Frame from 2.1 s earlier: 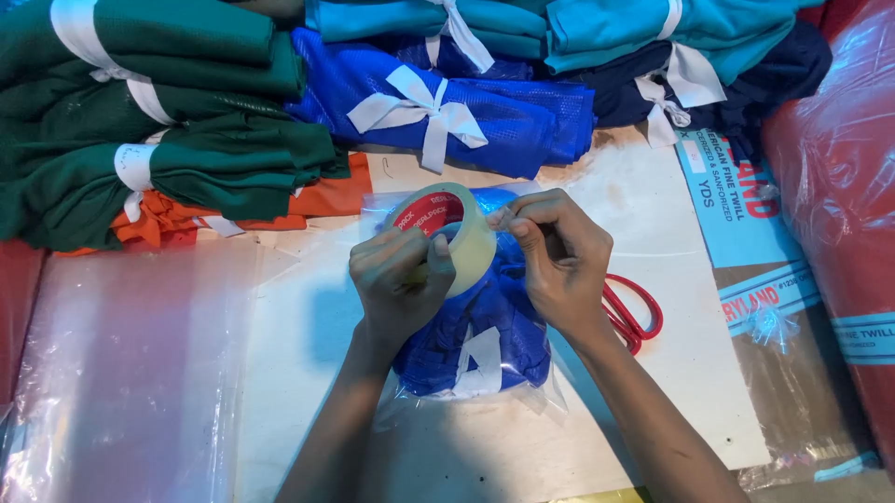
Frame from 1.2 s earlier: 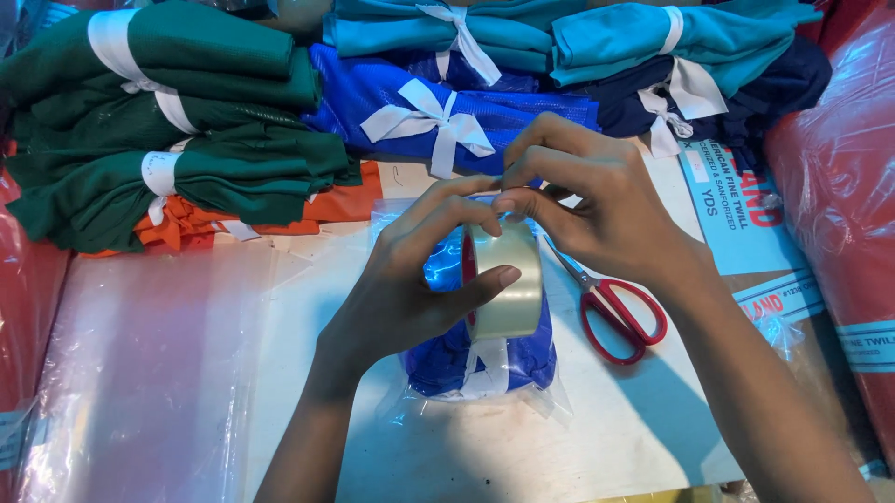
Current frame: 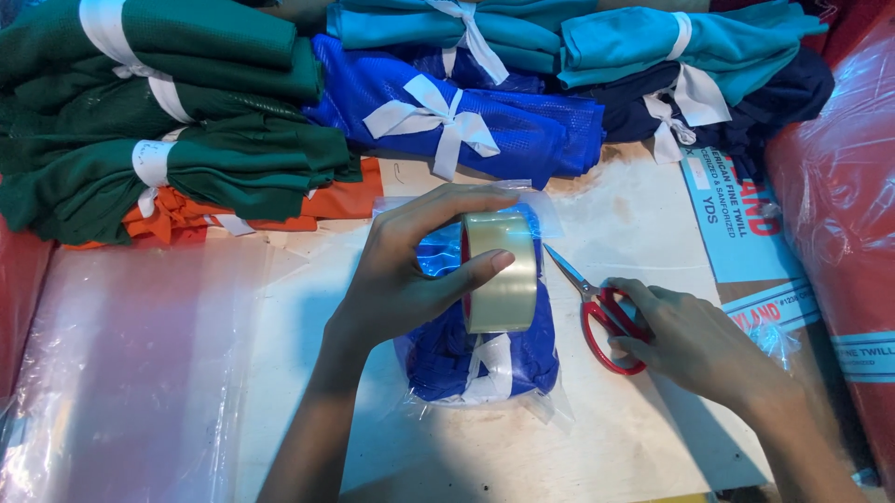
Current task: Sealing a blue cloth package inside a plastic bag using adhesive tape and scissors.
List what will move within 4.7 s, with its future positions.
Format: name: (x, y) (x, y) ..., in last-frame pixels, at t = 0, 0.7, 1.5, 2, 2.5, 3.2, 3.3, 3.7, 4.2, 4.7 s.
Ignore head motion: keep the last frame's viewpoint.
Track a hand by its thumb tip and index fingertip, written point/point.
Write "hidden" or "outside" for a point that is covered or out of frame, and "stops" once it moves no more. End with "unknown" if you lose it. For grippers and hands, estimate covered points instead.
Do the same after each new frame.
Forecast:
roll of clear tape: (499, 271) (501, 278) (504, 286) (499, 287) (498, 280) (518, 285) (551, 269) (661, 217) stops
red-handled scissors: (598, 305) (673, 267) (610, 257) (606, 245) (642, 254) (606, 313) stops
cut strip of clear tape: hidden hidden hidden hidden (488, 156) (517, 157) (479, 139) (514, 290) (531, 313) (458, 236)
left hand: (504, 261)/(507, 200) (514, 276)/(515, 198) (520, 290)/(524, 209) (516, 290)/(522, 208) (508, 278)/(492, 159) (540, 289)/(517, 168) (502, 272)/(472, 156) (485, 333)/(517, 298) (497, 322)/(544, 319) (357, 215)/(390, 246)
right hand: (621, 348)/(607, 291) (667, 338)/(639, 234) (609, 312)/(569, 232) (614, 276)/(590, 229) (635, 307)/(631, 232) (537, 333)/(535, 286) (576, 308)/(573, 268) (653, 276)/(652, 222) (542, 293)/(543, 299) (447, 307)/(467, 232)

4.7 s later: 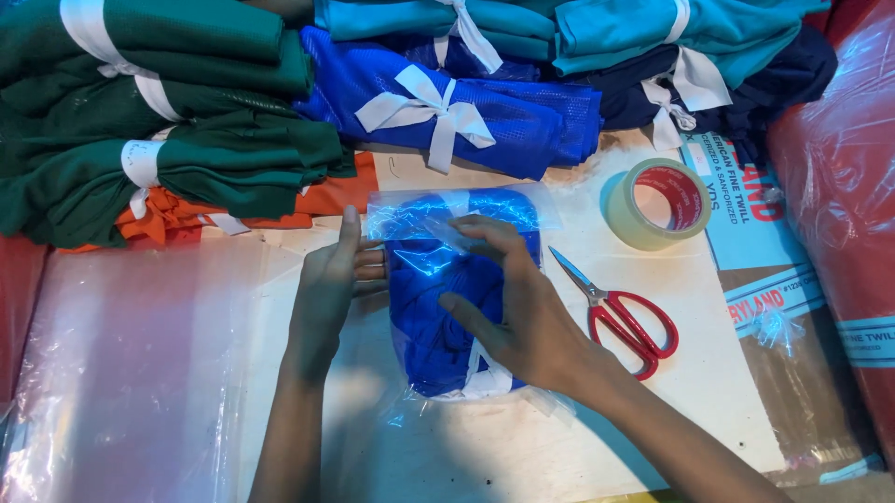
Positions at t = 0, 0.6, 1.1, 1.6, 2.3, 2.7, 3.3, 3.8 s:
blue cloth in clear plastic bag: (466, 296) (473, 302) (479, 307) (478, 313) (485, 316) (490, 313) stops
left hand: (353, 211)/(387, 241) (413, 242)/(408, 229) (416, 235)/(414, 225) (412, 263)/(411, 229) (412, 250)/(435, 248) (415, 259)/(387, 205) (417, 287)/(437, 266) (412, 289)/(439, 267)
right hand: (446, 302)/(464, 226) (451, 305)/(485, 221) (445, 297)/(478, 224) (446, 301)/(450, 248) (434, 287)/(462, 217) (482, 234)/(471, 230) (455, 275)/(451, 265) (457, 279)/(460, 243)

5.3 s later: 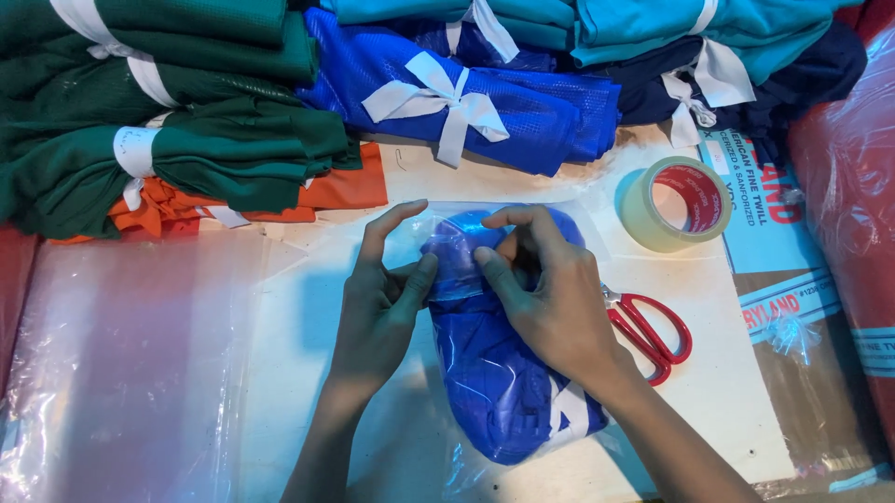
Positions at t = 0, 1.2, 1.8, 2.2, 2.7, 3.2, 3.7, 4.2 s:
blue cloth in clear plastic bag: (512, 327) (502, 316) (500, 308) (498, 309) (500, 310) (506, 307) (503, 310) (492, 323)
left hand: (430, 259)/(422, 208) (442, 268)/(425, 216) (447, 250)/(439, 225) (403, 234)/(446, 243) (381, 250)/(432, 274) (376, 246)/(417, 268) (397, 246)/(412, 292) (356, 239)/(396, 255)
right hand: (482, 256)/(488, 224) (550, 207)/(592, 173) (543, 204)/(538, 206) (544, 204)/(541, 206) (555, 202)/(552, 199) (568, 202)/(564, 194) (559, 204)/(555, 196) (538, 220)/(533, 217)

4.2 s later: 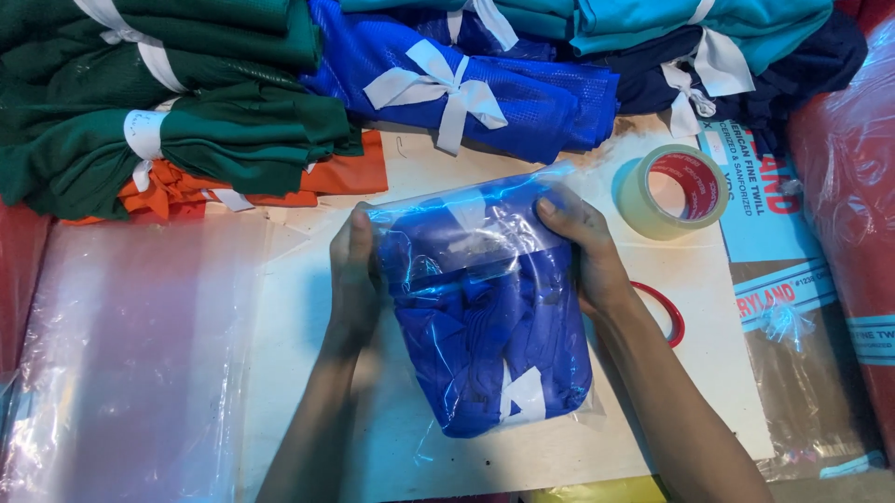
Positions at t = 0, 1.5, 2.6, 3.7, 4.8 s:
cut strip of clear tape: hidden hidden (504, 219) (487, 200) hidden
left hand: (356, 217)/(395, 236) (410, 208)/(377, 171) (498, 254)/(493, 224) (513, 274)/(487, 207) (466, 223)/(467, 208)
right hand: (531, 200)/(528, 198) (542, 195)/(545, 225) (558, 207)/(541, 207) (497, 236)/(490, 203) (493, 216)/(495, 203)

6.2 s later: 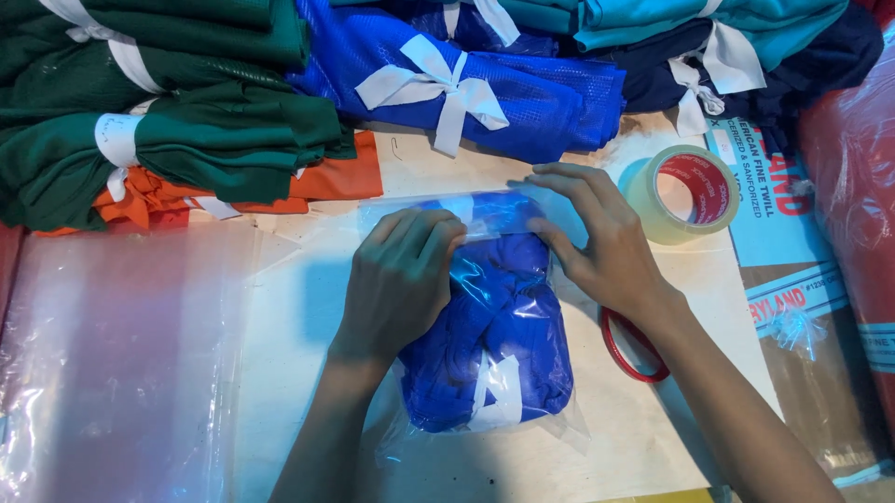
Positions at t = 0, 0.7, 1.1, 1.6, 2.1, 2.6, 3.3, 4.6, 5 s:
cut strip of clear tape: (520, 187) (533, 191) (542, 192) (551, 192) (555, 187) (515, 193) (471, 259) (471, 277) (466, 278)
left hand: (463, 235)/(467, 235) (460, 235)/(473, 231) (461, 238)/(473, 234) (457, 234)/(473, 240) (458, 237)/(471, 250) (464, 265)/(473, 249) (428, 267)/(447, 245) (440, 274)/(454, 270) (396, 205)/(349, 177)
right hand: (530, 217)/(532, 181) (540, 215)/(527, 183) (566, 210)/(544, 192) (557, 201)/(547, 190) (599, 180)/(560, 172) (519, 243)/(518, 194) (486, 279)/(482, 261) (507, 317)/(481, 297) (481, 326)/(461, 300)

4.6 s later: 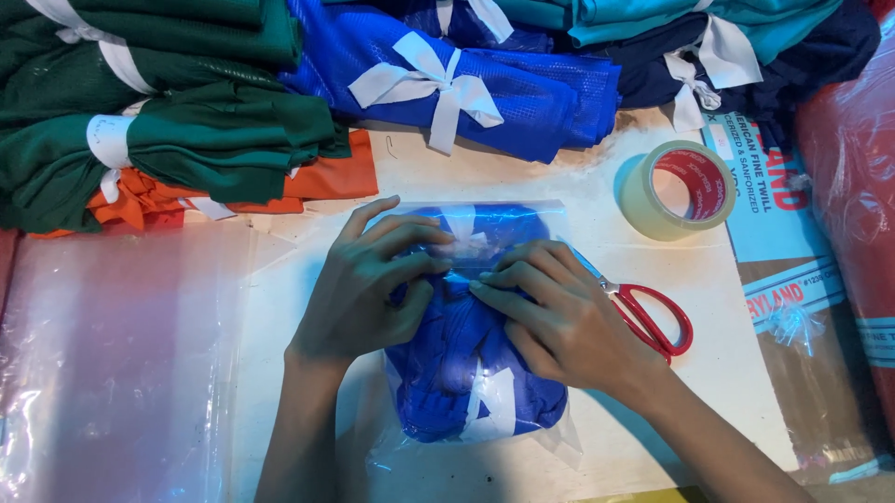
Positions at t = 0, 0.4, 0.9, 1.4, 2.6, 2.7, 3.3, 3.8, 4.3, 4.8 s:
blue cloth in clear plastic bag: (474, 320) (473, 322) (472, 312) (478, 288) (495, 302) (496, 302) (498, 297) (495, 297) stops
left hand: (435, 273)/(448, 269) (390, 204)/(343, 176) (427, 220)/(340, 170) (414, 257)/(335, 166) (428, 250)/(420, 259) (428, 249)/(420, 260) (469, 283)/(450, 207) (466, 262)/(421, 205) (466, 264)/(435, 198) (472, 267)/(444, 203)
right hand: (501, 315)/(476, 296) (475, 324)/(455, 298) (527, 282)/(610, 218) (519, 243)/(528, 195) (502, 252)/(534, 219) (502, 253)/(533, 220) (578, 238)/(715, 162) (463, 240)/(434, 214) (448, 246)/(456, 240) (422, 241)/(438, 246)

